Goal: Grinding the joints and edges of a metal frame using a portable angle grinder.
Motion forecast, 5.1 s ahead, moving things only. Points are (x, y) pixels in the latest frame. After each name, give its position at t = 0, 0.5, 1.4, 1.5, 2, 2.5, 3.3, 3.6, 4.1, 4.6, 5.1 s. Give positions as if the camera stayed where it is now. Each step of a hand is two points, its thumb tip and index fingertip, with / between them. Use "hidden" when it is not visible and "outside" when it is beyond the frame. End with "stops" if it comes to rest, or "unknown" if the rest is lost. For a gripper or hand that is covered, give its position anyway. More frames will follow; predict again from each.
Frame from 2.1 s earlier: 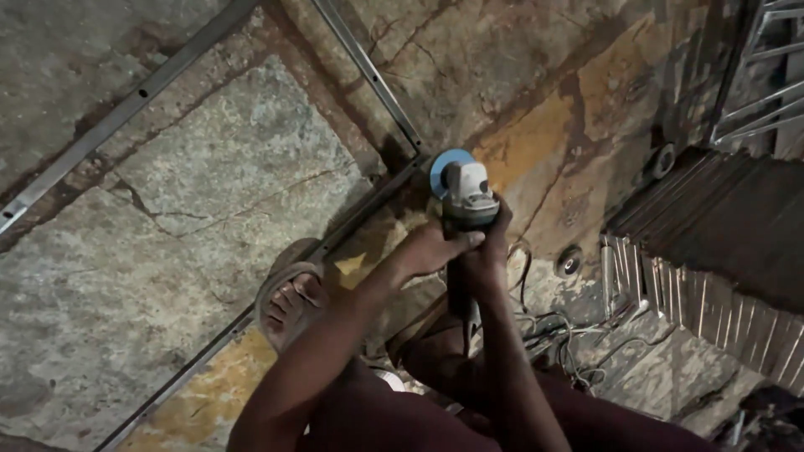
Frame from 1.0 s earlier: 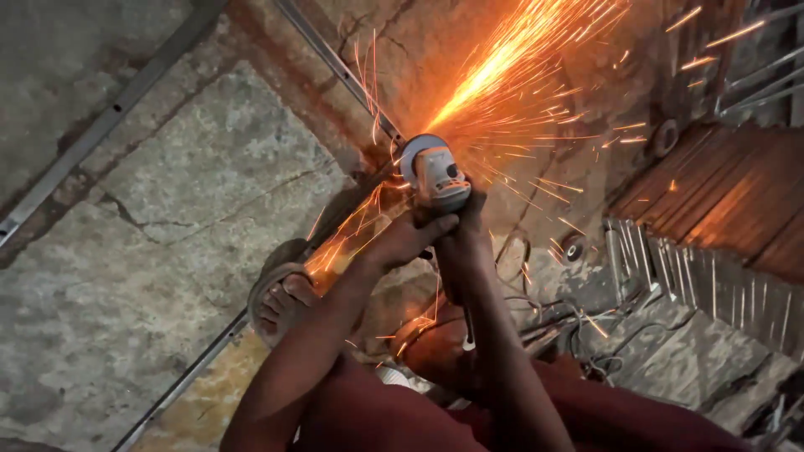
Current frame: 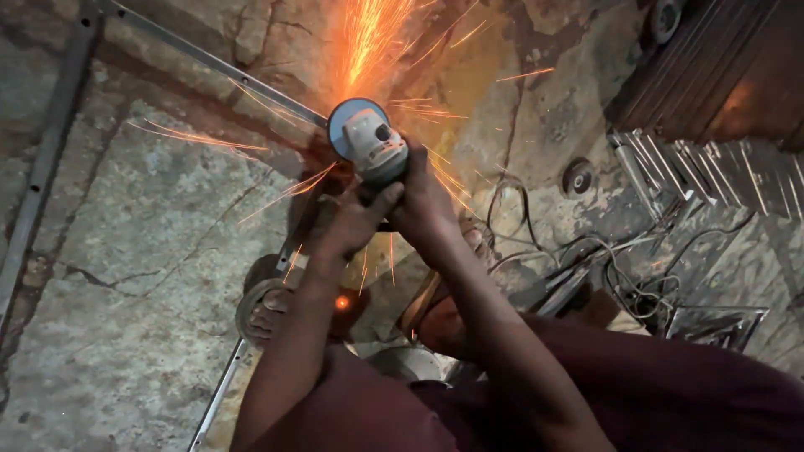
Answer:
angle grinder with blue disc: (382, 163) (388, 159) (388, 158) (377, 150) (341, 108) (337, 110) (223, 11) (180, 7) (178, 3) (189, 1) outside
left hand: (397, 189)/(399, 171) (402, 182)/(401, 169) (401, 182)/(404, 166) (392, 175)/(390, 156) (362, 137)/(368, 126) (358, 138)/(363, 131) (260, 42)/(288, 36) (213, 33)/(244, 2) (213, 27)/(254, 7) (220, 20)/outside (248, 21)/(283, 23)
right hand: (382, 195)/(409, 135) (379, 185)/(398, 125) (373, 183)/(399, 133) (365, 174)/(382, 124) (314, 137)/(334, 75) (316, 143)/(336, 84) (226, 60)/outside (197, 48)/outside (208, 43)/outside (216, 38)/outside (213, 33)/outside

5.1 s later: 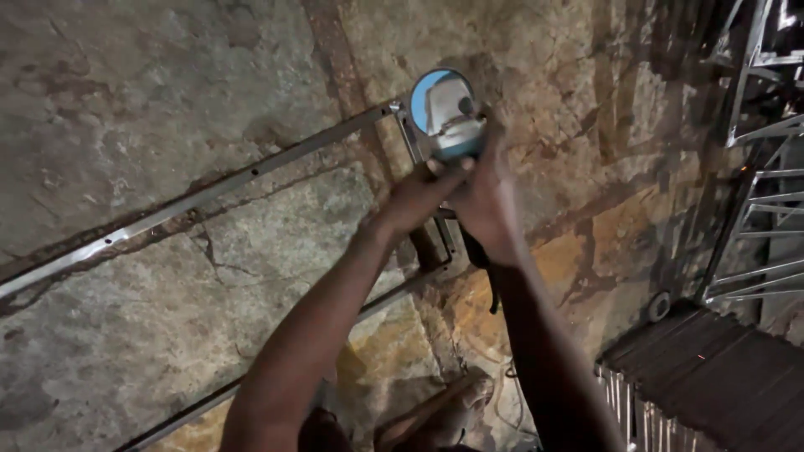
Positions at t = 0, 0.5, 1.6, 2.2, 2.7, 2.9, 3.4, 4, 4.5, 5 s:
angle grinder with blue disc: (457, 144) (452, 144) (453, 142) (452, 149) (443, 145) (437, 139) (440, 149) (444, 147) (460, 162) (449, 149)
left hand: (466, 167)/(467, 175) (459, 160)/(464, 164) (463, 160)/(470, 166) (465, 173)/(459, 179) (452, 166)/(452, 162) (444, 158)/(452, 154) (448, 165)/(453, 167) (454, 162)/(455, 172) (471, 183)/(460, 192) (465, 168)/(463, 171)
right hand: (446, 163)/(489, 102) (434, 177)/(481, 107) (444, 163)/(476, 116) (444, 184)/(488, 119) (424, 175)/(474, 112) (419, 182)/(465, 105) (423, 181)/(468, 117) (435, 176)/(468, 137) (451, 185)/(488, 137) (425, 172)/(471, 129)

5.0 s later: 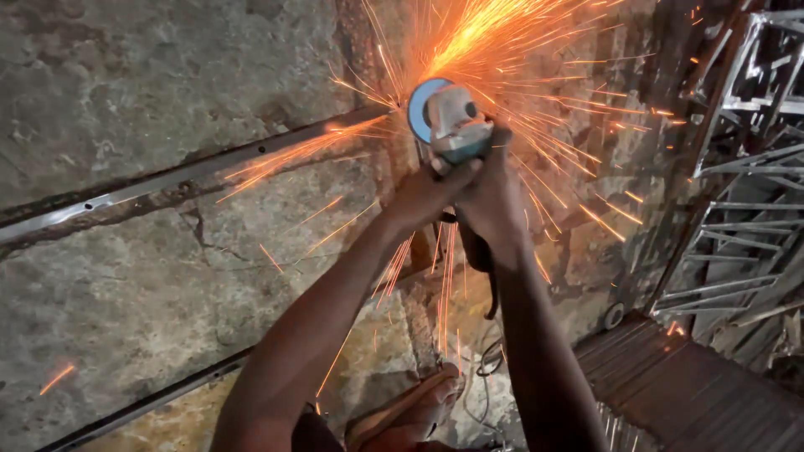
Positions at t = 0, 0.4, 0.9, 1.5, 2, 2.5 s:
angle grinder with blue disc: (461, 147) (465, 151) (446, 139) (307, 170) (297, 181) (222, 210)
left hand: (475, 167)/(470, 171) (475, 178)/(462, 198) (457, 165)/(458, 168) (322, 193)/(328, 185) (311, 205)/(329, 192) (242, 233)/(270, 224)
right hand: (437, 168)/(486, 129) (451, 176)/(495, 125) (433, 174)/(492, 118) (316, 201)/(341, 124) (316, 226)/(335, 138) (220, 246)/(230, 159)

